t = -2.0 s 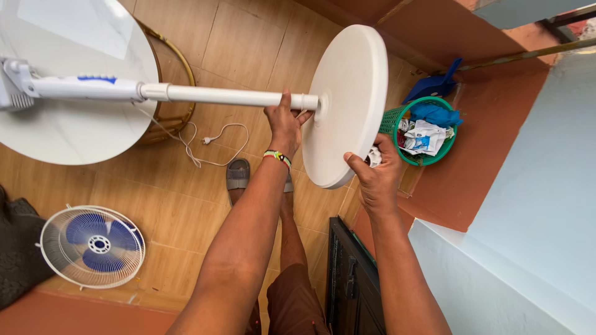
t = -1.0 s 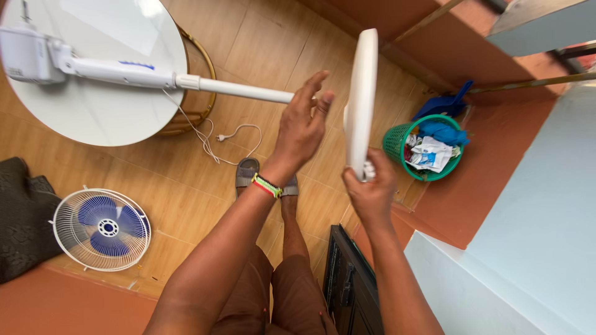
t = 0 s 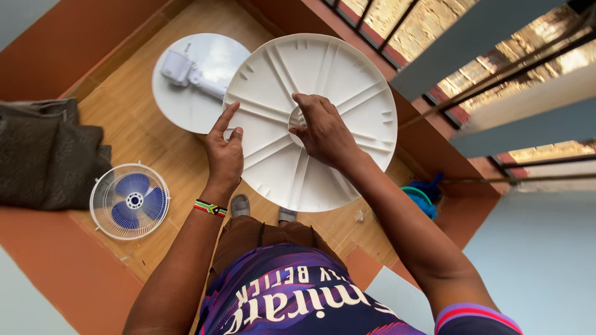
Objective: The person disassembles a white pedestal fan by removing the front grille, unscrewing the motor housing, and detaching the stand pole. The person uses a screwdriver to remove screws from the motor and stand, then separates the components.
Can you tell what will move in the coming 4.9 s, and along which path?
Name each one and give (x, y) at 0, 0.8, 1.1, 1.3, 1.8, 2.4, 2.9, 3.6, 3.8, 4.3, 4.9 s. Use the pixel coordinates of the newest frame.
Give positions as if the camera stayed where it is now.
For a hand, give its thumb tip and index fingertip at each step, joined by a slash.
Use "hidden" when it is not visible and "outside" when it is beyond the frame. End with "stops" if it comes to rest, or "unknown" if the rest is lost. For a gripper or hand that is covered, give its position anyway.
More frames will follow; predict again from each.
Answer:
white fan motor and stand pole: (214, 89) (214, 89) (214, 89) (214, 89) (214, 89) (214, 89) (214, 89) (214, 89) (214, 89) (203, 99) (200, 101)
round white fan base: (310, 122) outside outside outside (64, 125) (120, 165) (122, 181) stops
white plastic locking nut: (299, 119) outside outside outside (36, 124) (105, 164) (118, 165) stops
left hand: (242, 131)/(237, 104) (6, 158)/outside outside outside (91, 171)/(89, 168) (140, 199)/(141, 196) (118, 198)/(121, 196) (168, 168)/(174, 169) (195, 153)/(200, 153) (227, 127)/(228, 128) (209, 113)/(217, 114)
right hand: (290, 130)/(294, 95) (112, 119)/(139, 108) (64, 144)/(78, 119) (74, 142)/(82, 116) (124, 148)/(127, 133) (156, 174)/(159, 164) (135, 165)/(136, 172) (177, 133)/(179, 134) (223, 121)/(226, 121) (248, 130)/(254, 124) (218, 125)/(221, 130)

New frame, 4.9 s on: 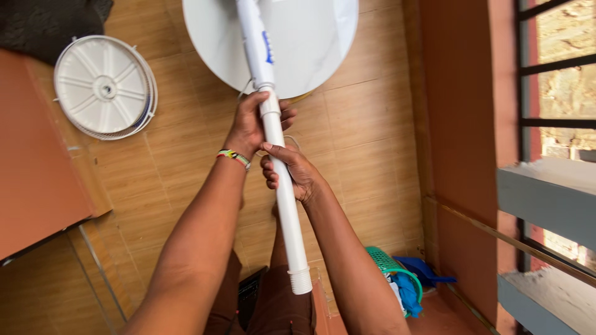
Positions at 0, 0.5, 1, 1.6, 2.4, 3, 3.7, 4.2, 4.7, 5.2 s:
white fan motor and stand pole: (264, 70) (244, 56) (250, 64) (257, 62) (260, 55) (260, 58) (260, 55) (258, 64) (245, 57) (201, 45)
left hand: (264, 95)/(274, 97) (273, 86)/(273, 88) (277, 89)/(273, 93) (282, 100)/(259, 96) (276, 92)/(261, 91) (282, 94)/(262, 92) (276, 86)/(279, 87) (260, 92)/(273, 97) (240, 76)/(254, 86) (210, 75)/(238, 89)
right hand: (266, 144)/(265, 147) (248, 150)/(252, 148) (251, 156)/(257, 148) (258, 153)/(261, 144) (258, 145)/(266, 133) (262, 149)/(273, 143) (260, 148)/(271, 147) (280, 140)/(276, 149) (250, 172)/(257, 165) (240, 171)/(214, 180)

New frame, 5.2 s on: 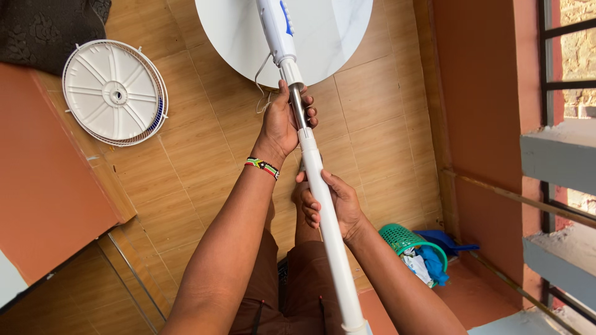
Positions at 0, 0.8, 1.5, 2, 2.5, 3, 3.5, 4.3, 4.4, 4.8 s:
white fan motor and stand pole: (283, 48) (259, 51) (255, 51) (255, 50) (258, 44) (298, 56) (327, 47) outside outside outside
left hand: (279, 78)/(304, 88) (271, 86)/(283, 97) (278, 87)/(288, 101) (283, 86)/(292, 100) (279, 85)/(291, 98) (323, 107)/(326, 112) (344, 102)/(346, 106) outside outside outside
right hand: (326, 168)/(301, 179) (283, 155)/(282, 155) (283, 159)/(292, 155) (285, 162)/(288, 143) (283, 164)/(296, 141) (333, 172)/(347, 147) (358, 154)/(366, 138) (312, 11)/outside outside outside

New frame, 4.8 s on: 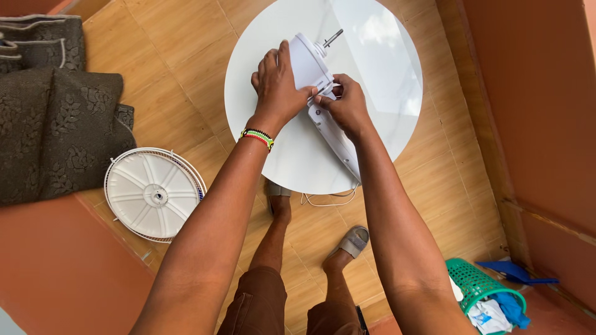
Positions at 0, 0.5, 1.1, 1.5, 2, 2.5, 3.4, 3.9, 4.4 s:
white fan motor and stand pole: (343, 149) (368, 154) (373, 161) outside stops
left hand: (313, 92)/(283, 43) (307, 98)/(286, 45) (296, 99)/(277, 56) (265, 164)/(259, 136) outside outside unknown
right hand: (316, 99)/(325, 81) (327, 105)/(341, 77) (325, 110)/(344, 83) (324, 152)/(341, 130) outside outside unknown

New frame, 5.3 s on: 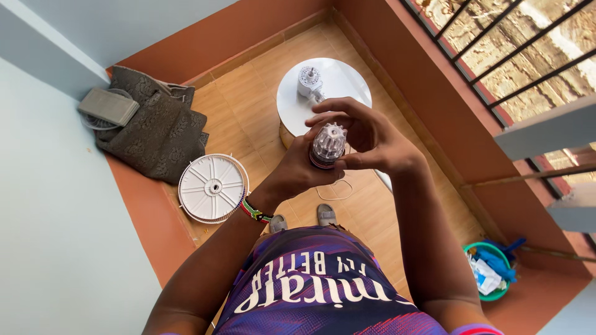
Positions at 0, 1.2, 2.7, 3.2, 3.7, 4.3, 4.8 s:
blue screwdriver bit holder: (323, 156) (334, 158) (346, 166) (348, 166) (350, 168) (340, 160) (283, 179)
clear plastic screwdriver set cover: (330, 141) (362, 135) (358, 133) (361, 134) (356, 131) (354, 129) (294, 141)
black and orange screwdriver handle: hidden hidden (356, 161) (377, 147) (382, 150) (425, 133) (335, 143)
left hand: (343, 171)/(346, 135) (355, 170)/(354, 148) (363, 169)/(359, 151) (367, 171)/(359, 153) (367, 173)/(361, 152) (359, 162)/(349, 148) (313, 178)/(297, 164)
right hand: (338, 169)/(316, 106) (356, 159)/(369, 104) (361, 163)/(361, 150) (398, 137)/(398, 125) (362, 165)/(356, 150) (393, 127)/(404, 113) (309, 155)/(303, 124)

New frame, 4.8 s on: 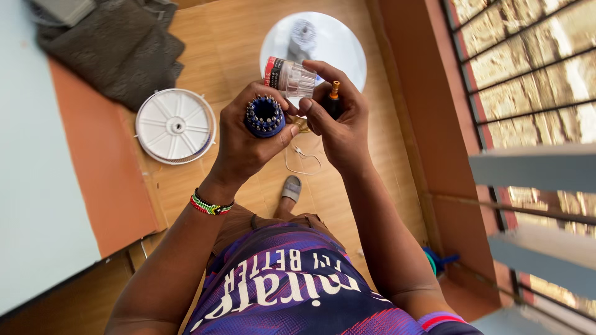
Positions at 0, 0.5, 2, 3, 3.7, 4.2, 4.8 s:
blue screwdriver bit holder: (264, 116) (82, 146) outside hidden hidden hidden hidden
clear plastic screwdriver set cover: (291, 77) (100, 107) outside hidden hidden hidden hidden
black and orange screwdriver handle: (333, 100) (160, 96) outside (327, 155) (364, 114) (314, 71) (324, 61)
small metal screwdriver bit: hidden hidden outside (284, 129) (327, 86) (283, 38) (307, 49)
left hand: (296, 128)/(284, 106) (116, 150)/(73, 129) outside (270, 123)/(272, 115) (314, 77)/(321, 74) (275, 36)/(282, 33) (287, 31)/(296, 25)
right hand: (301, 102)/(307, 66) (143, 117)/(111, 82) outside (313, 159)/(323, 138) (343, 113)/(361, 100) (298, 68)/(315, 64) (341, 46)/(324, 60)

